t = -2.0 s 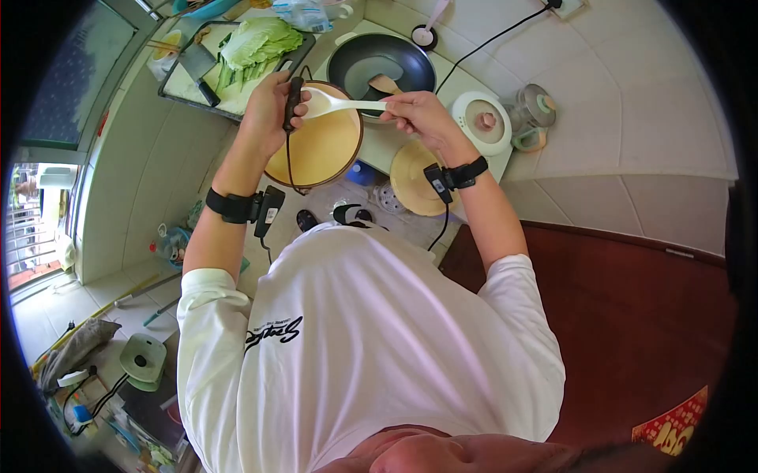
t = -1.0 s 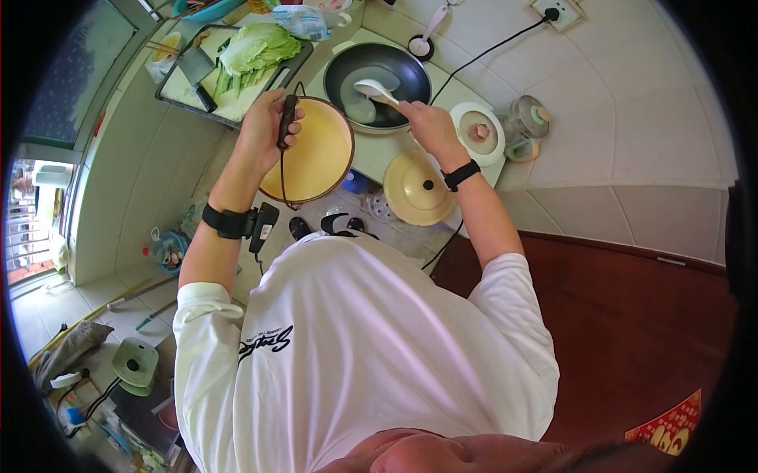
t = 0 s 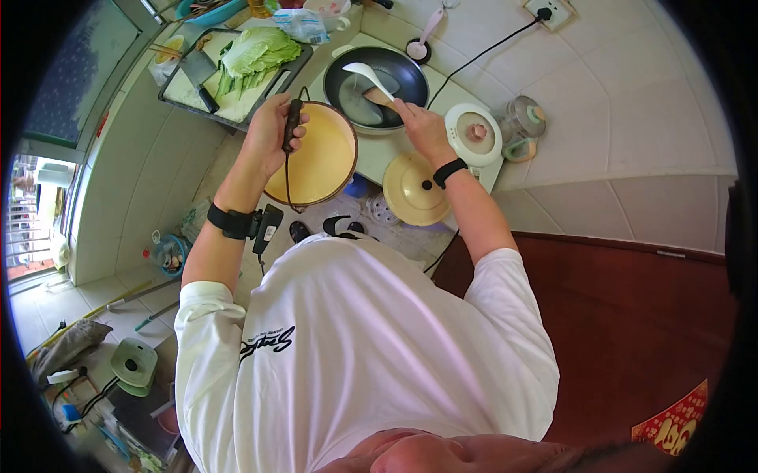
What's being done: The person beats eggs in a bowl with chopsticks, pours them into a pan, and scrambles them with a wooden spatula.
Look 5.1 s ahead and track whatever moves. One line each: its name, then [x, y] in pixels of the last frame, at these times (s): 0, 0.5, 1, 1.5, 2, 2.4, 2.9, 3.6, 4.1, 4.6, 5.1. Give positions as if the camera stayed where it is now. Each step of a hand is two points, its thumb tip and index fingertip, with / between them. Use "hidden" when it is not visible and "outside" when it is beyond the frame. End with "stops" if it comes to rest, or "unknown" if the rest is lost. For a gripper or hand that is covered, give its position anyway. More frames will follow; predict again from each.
white plastic spoon: [372, 78] [374, 81] [385, 78] [409, 76] [412, 77] [416, 80] [398, 74] [318, 152] [310, 172] [305, 172] [322, 150]
right hand: [409, 117]/[398, 102] [410, 116]/[399, 100] [411, 112]/[407, 97] [430, 102]/[428, 94] [430, 102]/[430, 97] [435, 102]/[436, 95] [436, 100]/[429, 99] [339, 158]/[337, 155] [323, 175]/[322, 172] [333, 166]/[329, 170] [363, 150]/[356, 150]

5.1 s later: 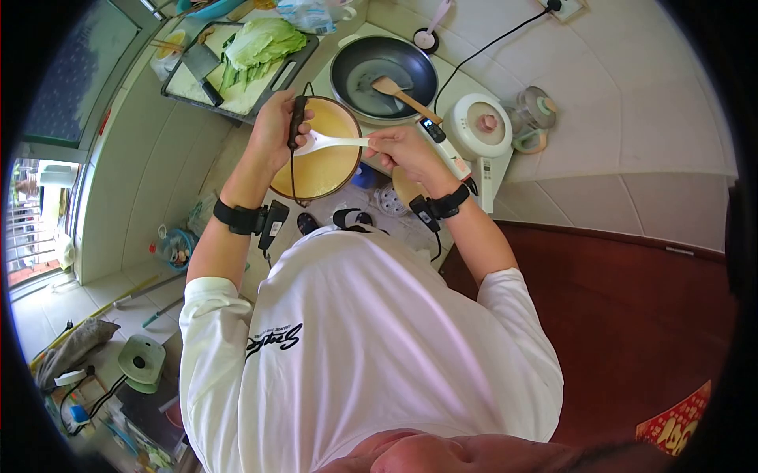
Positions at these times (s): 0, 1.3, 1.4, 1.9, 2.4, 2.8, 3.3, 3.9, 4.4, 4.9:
yellow enamel pot with wire handle: [314, 149] [310, 150] [312, 151] [313, 152] [314, 154] [312, 157] [312, 161] [314, 163] [313, 165] [307, 169]
white plastic spoon: [330, 142] [381, 66] [379, 68] [387, 57] [379, 61] [378, 66] [388, 52] [386, 75] [326, 156] [310, 180]
right hand: [372, 141]/[365, 141] [418, 101]/[411, 89] [420, 104]/[410, 91] [425, 105]/[415, 87] [416, 101]/[408, 86] [417, 101]/[408, 86] [425, 99]/[417, 81] [422, 91]/[417, 88] [355, 152]/[353, 147] [328, 175]/[331, 174]

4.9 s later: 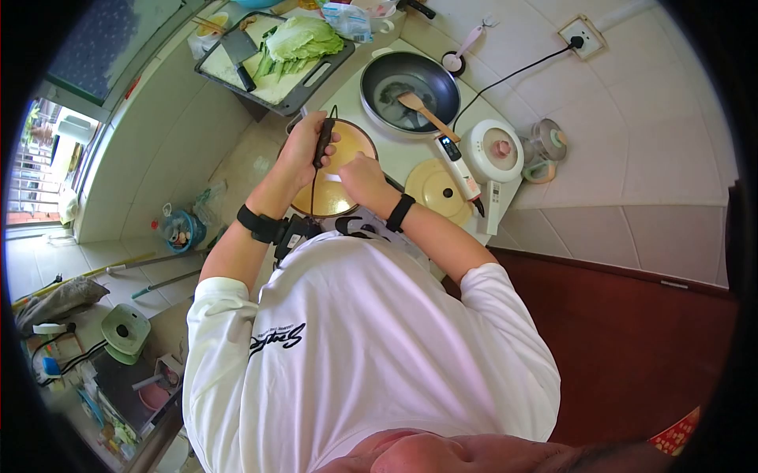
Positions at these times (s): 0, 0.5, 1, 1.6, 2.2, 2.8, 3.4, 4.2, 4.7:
yellow enamel pot with wire handle: [329, 168] [335, 169] [340, 171] [330, 188] [281, 224] [254, 245] [234, 205] [261, 128] [292, 106]
white plastic spoon: [333, 177] [344, 179] [365, 175] [365, 175] hidden hidden hidden hidden hidden
cream pot lid with black knob: [441, 194] [441, 194] [441, 192] [427, 200] [308, 226] [252, 241] [217, 202] [254, 125] [288, 103]
left hand: [323, 114]/[330, 127] [328, 115]/[335, 128] [330, 121]/[337, 133] [315, 146]/[326, 156] [284, 189]/[298, 194] [238, 211]/[251, 207] [207, 174]/[214, 178] [183, 274]/[188, 276] [211, 295]/[216, 298]
right hand: [345, 179]/[348, 178] [349, 185]/[352, 186] [443, 196]/[446, 186] [433, 205]/[431, 198] [320, 229]/[312, 220] [265, 247]/[271, 246] [224, 191]/[221, 192] [261, 107]/[264, 109] [296, 89]/[296, 94]

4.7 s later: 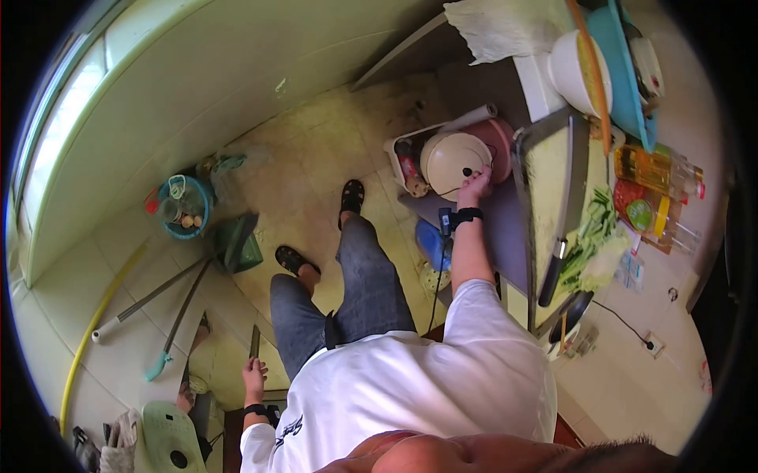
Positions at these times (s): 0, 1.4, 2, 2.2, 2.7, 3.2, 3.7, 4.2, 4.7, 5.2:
yellow enamel pot with wire handle: [455, 166] [437, 157] [432, 165] [432, 165] [432, 165] hidden hidden hidden hidden hidden
cream pot lid with black knob: [459, 166] [442, 159] [434, 164] [434, 164] [434, 164] hidden hidden hidden hidden hidden
pair of wooden chopsticks: [591, 73] [591, 73] [591, 73] [591, 73] [591, 73] [591, 73] [591, 73] [591, 73] [593, 72] [629, 109]
left hand: [256, 359]/[256, 356] [266, 359]/[265, 358] [230, 342]/[232, 336] [223, 314]/[225, 309] [296, 298]/[293, 293] [497, 333]/[493, 319] [589, 202]/[575, 160] [568, 10]/outside [565, 21]/[545, 18] [650, 113]/[637, 129]
right hand: [484, 165]/[482, 174] [460, 164]/[460, 166] [358, 265]/[355, 264] [391, 334]/[390, 329] [419, 385]/[414, 385] [482, 370]/[480, 363] [525, 371]/[527, 362] [632, 230]/[643, 207] [624, 142]/[611, 135] [647, 166]/[637, 155]

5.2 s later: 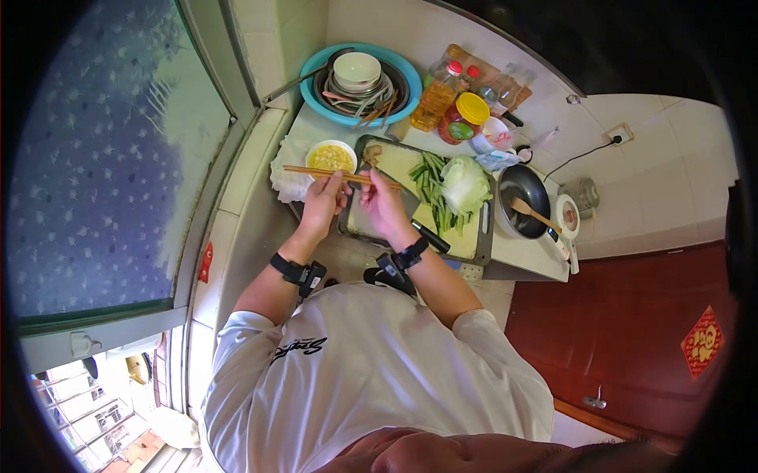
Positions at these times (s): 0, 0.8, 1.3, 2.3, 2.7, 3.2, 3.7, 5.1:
pair of wooden chopsticks: [339, 176] [344, 150] [442, 201] [580, 296] [576, 278] [579, 254] [575, 245] [572, 255]
white bowl of beaten eggs: [330, 162] [330, 165] [374, 196] [540, 280] [542, 260] [546, 245] [542, 241] [537, 246]
left hand: [338, 173]/[347, 179] [314, 170]/[317, 169] [348, 194]/[353, 194] [533, 284]/[530, 276] [535, 264]/[529, 255] [541, 250]/[532, 241] [537, 246]/[529, 238] [532, 252]/[525, 244]
right hand: [373, 172]/[365, 177] [368, 150]/[360, 151] [467, 199]/[457, 198] [579, 295]/[575, 294] [578, 272]/[572, 271] [580, 251]/[573, 250] [575, 245]/[569, 244] [572, 255]/[566, 253]

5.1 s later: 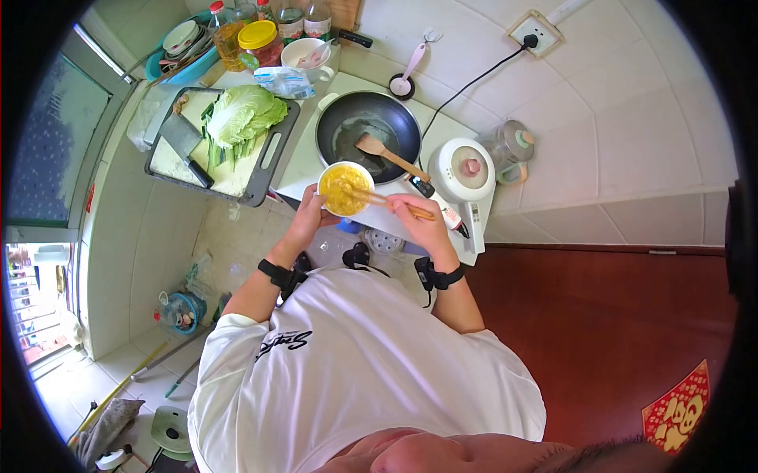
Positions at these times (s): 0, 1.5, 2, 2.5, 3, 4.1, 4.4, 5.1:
pair of wooden chopsticks: [391, 205] [389, 208] [389, 208] [383, 203] [380, 201] [394, 199] [398, 193] [402, 183]
right hand: [396, 207]/[389, 203] [396, 208]/[389, 204] [397, 205]/[389, 203] [399, 205]/[391, 201] [393, 205]/[388, 199] [403, 196]/[399, 194] [400, 189]/[396, 189] [410, 176]/[406, 176]

